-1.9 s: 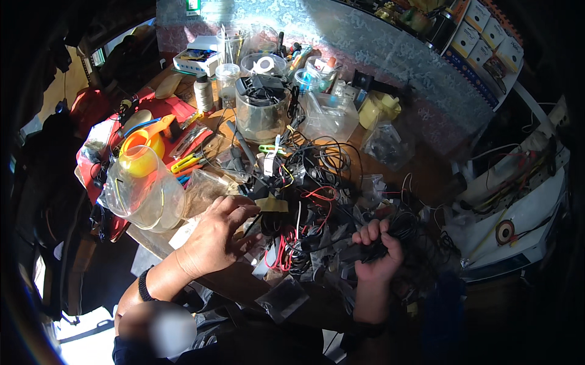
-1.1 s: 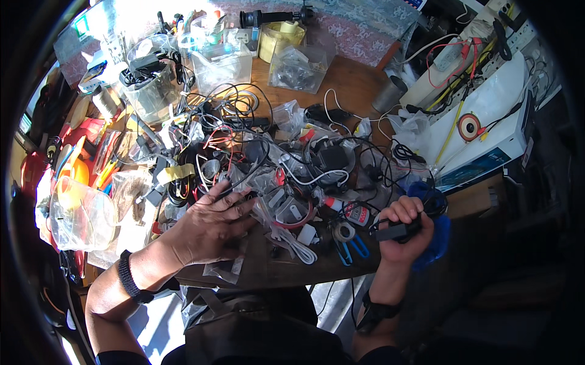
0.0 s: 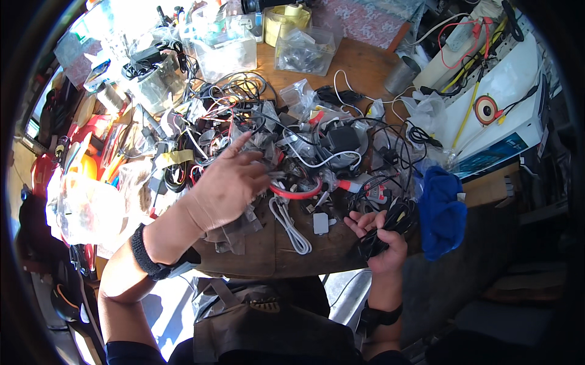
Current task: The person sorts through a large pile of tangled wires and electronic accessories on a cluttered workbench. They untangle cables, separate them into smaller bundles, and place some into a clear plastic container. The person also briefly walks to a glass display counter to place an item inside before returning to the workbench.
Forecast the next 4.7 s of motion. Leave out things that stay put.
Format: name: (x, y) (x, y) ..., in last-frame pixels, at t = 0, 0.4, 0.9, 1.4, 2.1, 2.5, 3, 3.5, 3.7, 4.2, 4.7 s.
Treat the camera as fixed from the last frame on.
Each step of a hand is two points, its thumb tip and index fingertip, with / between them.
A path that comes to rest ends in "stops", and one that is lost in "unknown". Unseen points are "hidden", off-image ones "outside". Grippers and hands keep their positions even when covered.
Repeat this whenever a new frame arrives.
coiled black cable with labeled converter box: (386, 228) (386, 235) (387, 233) (271, 229) (250, 258) (222, 228) (239, 247) (244, 207) (244, 206) (217, 181) (149, 167)
left hand: (253, 190)/(259, 184) (262, 215)/(284, 203) (261, 196)/(265, 191) (311, 261)/(304, 203) (281, 291)/(288, 271) (265, 235)/(253, 228) (275, 291)/(263, 275) (275, 229)/(279, 208) (272, 237)/(279, 226) (241, 176)/(248, 171) (157, 150)/(160, 176)
right hand: (383, 234)/(380, 226) (381, 244)/(378, 236) (376, 246)/(375, 237) (260, 246)/(262, 220) (248, 293)/(234, 238) (229, 271)/(228, 208) (259, 287)/(243, 266) (246, 256)/(238, 226) (252, 251)/(240, 228) (229, 223)/(228, 179) (274, 202)/(273, 178)

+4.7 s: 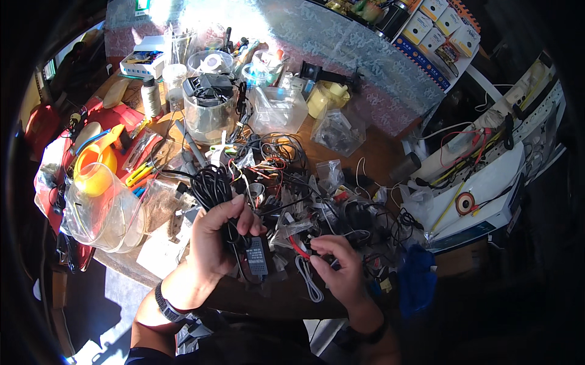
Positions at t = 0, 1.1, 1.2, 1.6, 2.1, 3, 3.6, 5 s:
coiled black cable with labeled converter box: (224, 208) (211, 201) (211, 202) (215, 204) (217, 207) (222, 206) (243, 215) (276, 223)
black power adapter with loose cord: (355, 217) (545, 151) (555, 157) (431, 228) (451, 209) (484, 170) (438, 218) hidden
left hand: (235, 195)/(236, 221) (216, 187)/(225, 196) (216, 187)/(221, 201) (219, 189)/(221, 202) (225, 195)/(228, 204) (232, 197)/(234, 204) (257, 210)/(262, 216) (296, 231)/(290, 200)
right hand: (312, 260)/(316, 242) (558, 145)/(554, 135) (566, 152)/(563, 141) (443, 185)/(440, 188) (310, 223)/(303, 212) (542, 128)/(526, 123) (504, 149)/(483, 155) (273, 256)/(268, 226)

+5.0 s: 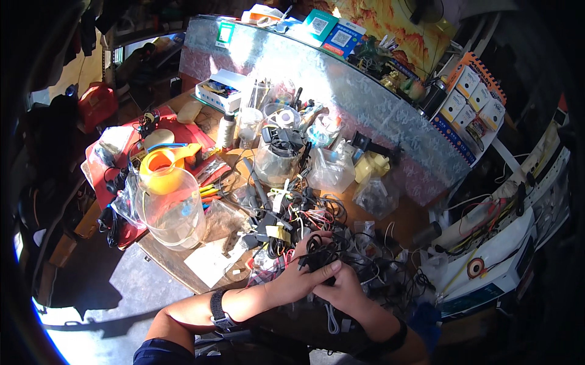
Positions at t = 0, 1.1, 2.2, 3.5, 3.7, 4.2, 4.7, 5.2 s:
coiled black cable with labeled converter box: (322, 257) (384, 302) (386, 313) (381, 318) (381, 319) (395, 316) (401, 299) (348, 282)
black cable bundle with yellow tie: hidden hidden (303, 207) (311, 259) (312, 268) (295, 236) (328, 274) hidden
left hand: (338, 264)/(337, 242) (268, 251)/(279, 232) (270, 194)/(278, 197) (290, 272)/(294, 260) (292, 278)/(299, 268) (279, 258)/(282, 244) (323, 290)/(338, 263) (359, 285)/(358, 282)
right hand: (312, 284)/(313, 260) (375, 308)/(369, 303) (378, 319)/(373, 315) (373, 324)/(369, 320) (372, 325)/(369, 321) (388, 321)/(384, 318) (384, 304)/(380, 303) (327, 306)/(339, 275)

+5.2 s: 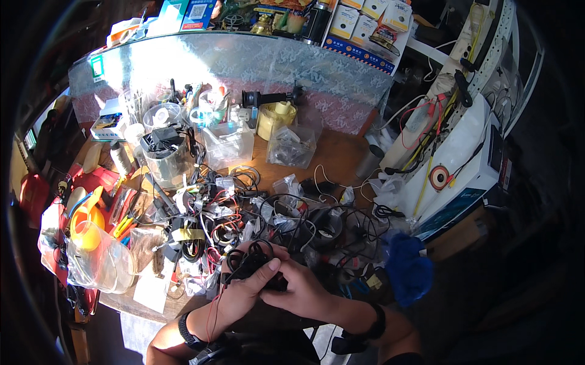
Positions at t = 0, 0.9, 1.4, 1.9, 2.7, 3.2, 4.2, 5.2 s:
coiled black cable with labeled converter box: (256, 266) (348, 149) (328, 163) stops
small hank of black cable: (319, 187) (319, 187) (319, 187) (319, 187) (323, 177) (376, 145) (330, 156) (322, 157)
left hand: (277, 262)/(278, 257) (234, 249)/(239, 252) (231, 246)/(234, 255) (231, 244)/(234, 253) (230, 244)/(236, 248) (233, 244)/(237, 247) (240, 247)/(242, 253) (221, 237)/(226, 241)
right hand: (261, 293)/(257, 256) (349, 162)/(357, 157) (335, 172)/(337, 161) (332, 173)/(332, 156) (334, 185)/(334, 175) (384, 147)/(363, 144) (337, 163)/(339, 151) (282, 194)/(277, 192)

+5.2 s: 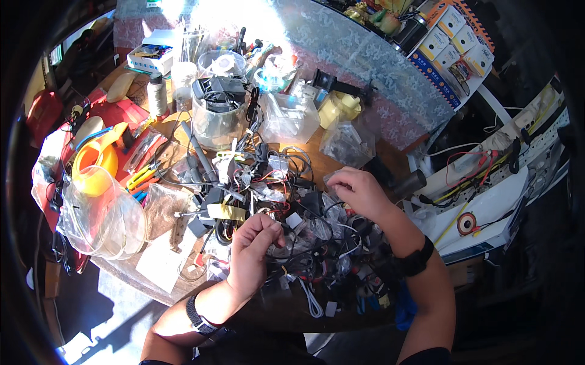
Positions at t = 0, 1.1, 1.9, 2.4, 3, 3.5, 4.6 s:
flat bundle of black and white ties: hidden (382, 162) (285, 194) (386, 90) (366, 82) (368, 87) (352, 94)
left hand: (273, 228)/(278, 234) (280, 221)/(290, 233) (287, 233)/(285, 211) (295, 248)/(301, 246) (299, 250)/(302, 250) (300, 251)/(303, 252) (298, 248)/(302, 246)
right hand: (337, 194)/(331, 190) (438, 147)/(435, 150) (300, 223)/(303, 188) (376, 88)/(383, 87) (364, 81)/(363, 82) (368, 86)/(367, 85) (276, 145)/(288, 144)

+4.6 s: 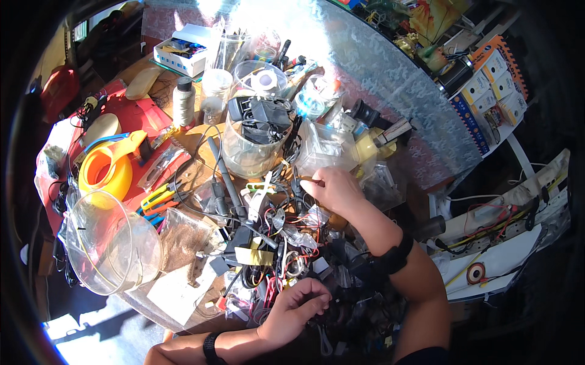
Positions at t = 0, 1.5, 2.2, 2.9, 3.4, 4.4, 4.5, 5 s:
black car charger with red button and cord: (298, 190) hidden (495, 337) (456, 345) (495, 336) (414, 349) (464, 335) (520, 333)
left hand: (325, 299)/(329, 297) (395, 279)/(401, 247) (555, 272)/(526, 281) outside/(465, 342) (395, 356)/(381, 340) (442, 326)/(441, 307) (411, 315)/(417, 278) (383, 241)/(363, 254)

